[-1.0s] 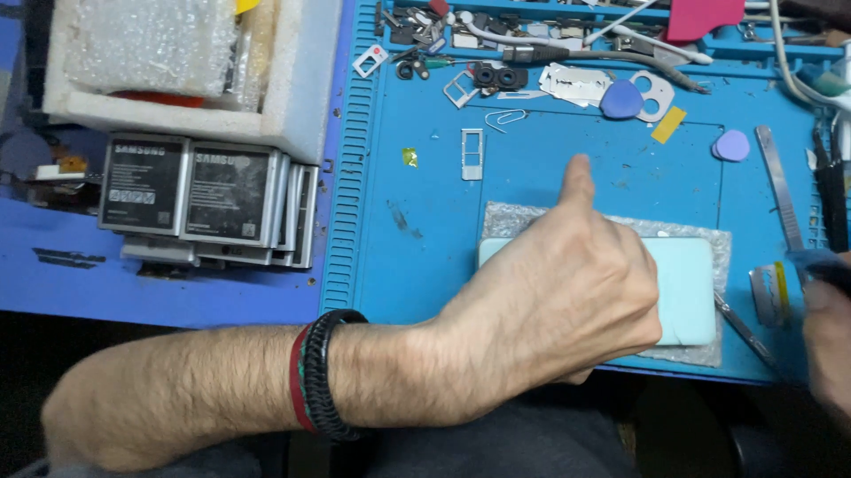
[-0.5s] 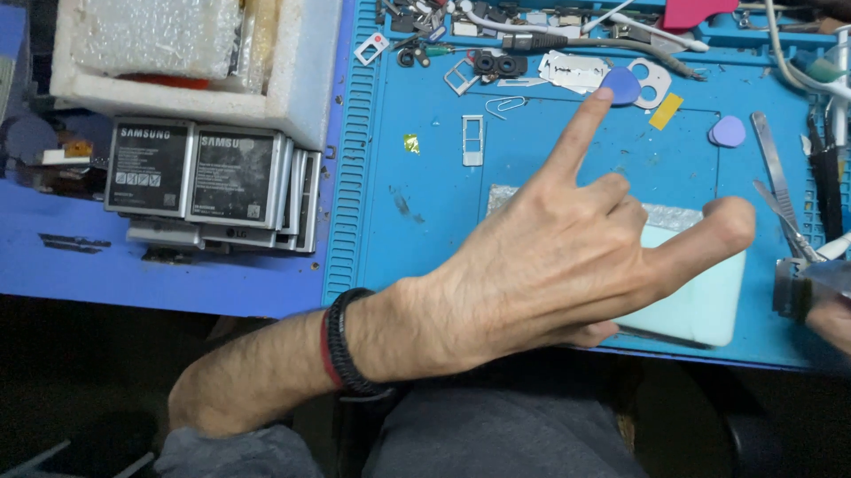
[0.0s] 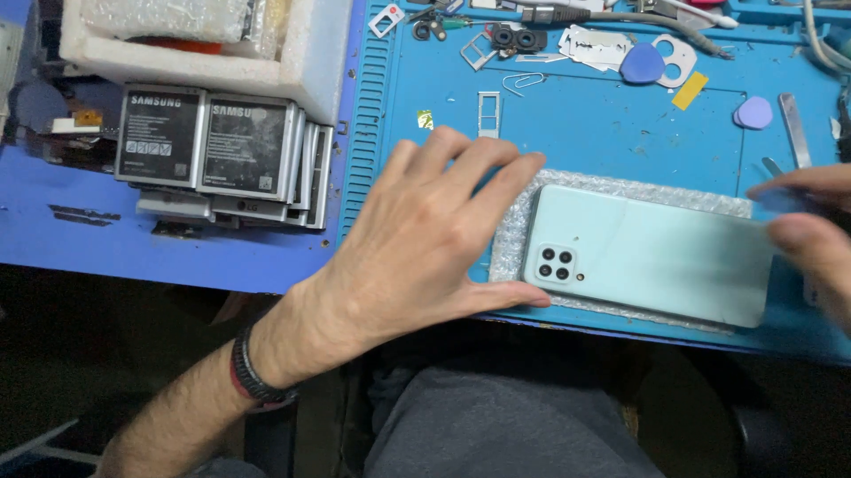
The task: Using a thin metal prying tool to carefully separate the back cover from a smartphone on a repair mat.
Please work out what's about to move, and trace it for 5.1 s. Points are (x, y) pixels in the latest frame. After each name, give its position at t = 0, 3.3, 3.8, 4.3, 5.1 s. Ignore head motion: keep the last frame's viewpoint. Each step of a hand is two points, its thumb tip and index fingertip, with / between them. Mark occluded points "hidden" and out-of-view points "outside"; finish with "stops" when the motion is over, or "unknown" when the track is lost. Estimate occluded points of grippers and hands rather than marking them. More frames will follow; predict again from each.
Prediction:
mint green smartphone: (649, 256) (654, 286) (632, 273) (640, 292) (651, 258)
thin metal prying tool: (777, 173) (683, 213) (627, 201) (639, 253) (771, 283)
dark blue plastic film strip: (795, 203) (644, 197) stops
left hand: (546, 309)/(534, 160) (525, 228)/(565, 227) (514, 227)/(536, 261) (521, 239)/(532, 270) (524, 242)/(545, 260)
right hand: (778, 222)/(759, 195) (754, 268)/(725, 283) (747, 320)/(723, 280) (764, 374)/(737, 319) (655, 272)/(683, 265)

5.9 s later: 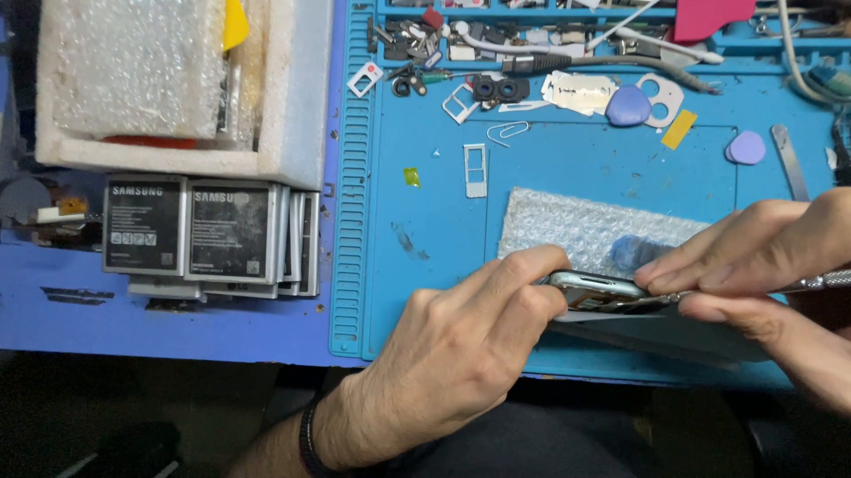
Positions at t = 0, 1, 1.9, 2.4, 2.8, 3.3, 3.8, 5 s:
mint green smartphone: (645, 312) (654, 311) (667, 320) (673, 325) (683, 311) (674, 312) (670, 314) (672, 319)
thin metal prying tool: (758, 291) (710, 301) (701, 274) (723, 275) (730, 231) (723, 252) (707, 270) (705, 271)
left hand: (529, 307)/(549, 305) (515, 291)/(536, 306) (576, 281)/(579, 333) (552, 278)/(567, 337) (533, 278)/(560, 297) (528, 274)/(552, 312) (528, 274)/(553, 320) (527, 275)/(556, 321)
right hand: (706, 300)/(678, 294) (694, 287)/(676, 289) (718, 268)/(721, 247) (700, 277)/(710, 265) (682, 251)/(706, 222) (686, 258)/(675, 254) (695, 287)/(684, 265) (703, 269)/(681, 265)

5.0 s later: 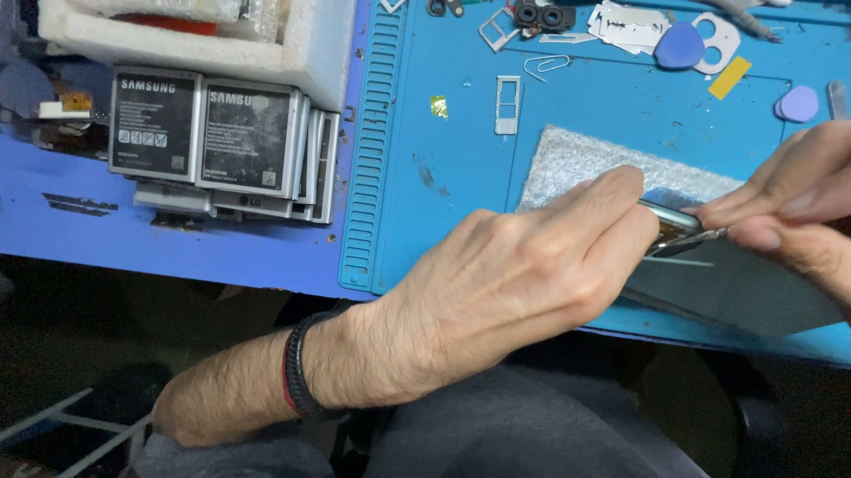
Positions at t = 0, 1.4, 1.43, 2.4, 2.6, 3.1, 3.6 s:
thin metal prying tool: (738, 231) (726, 233) (727, 233) (730, 256) (727, 259) (728, 252) (741, 252)
left hand: (562, 207)/(590, 254) (565, 205)/(599, 245) (575, 207)/(604, 244) (622, 218)/(607, 264) (616, 220)/(605, 269) (612, 212)/(602, 261) (630, 230)/(595, 280)
right hand: (737, 228)/(712, 225) (737, 233)/(759, 214) (735, 236)/(749, 221) (736, 252)/(770, 244) (727, 241)/(762, 230) (725, 238)/(733, 237) (766, 234)/(794, 237)

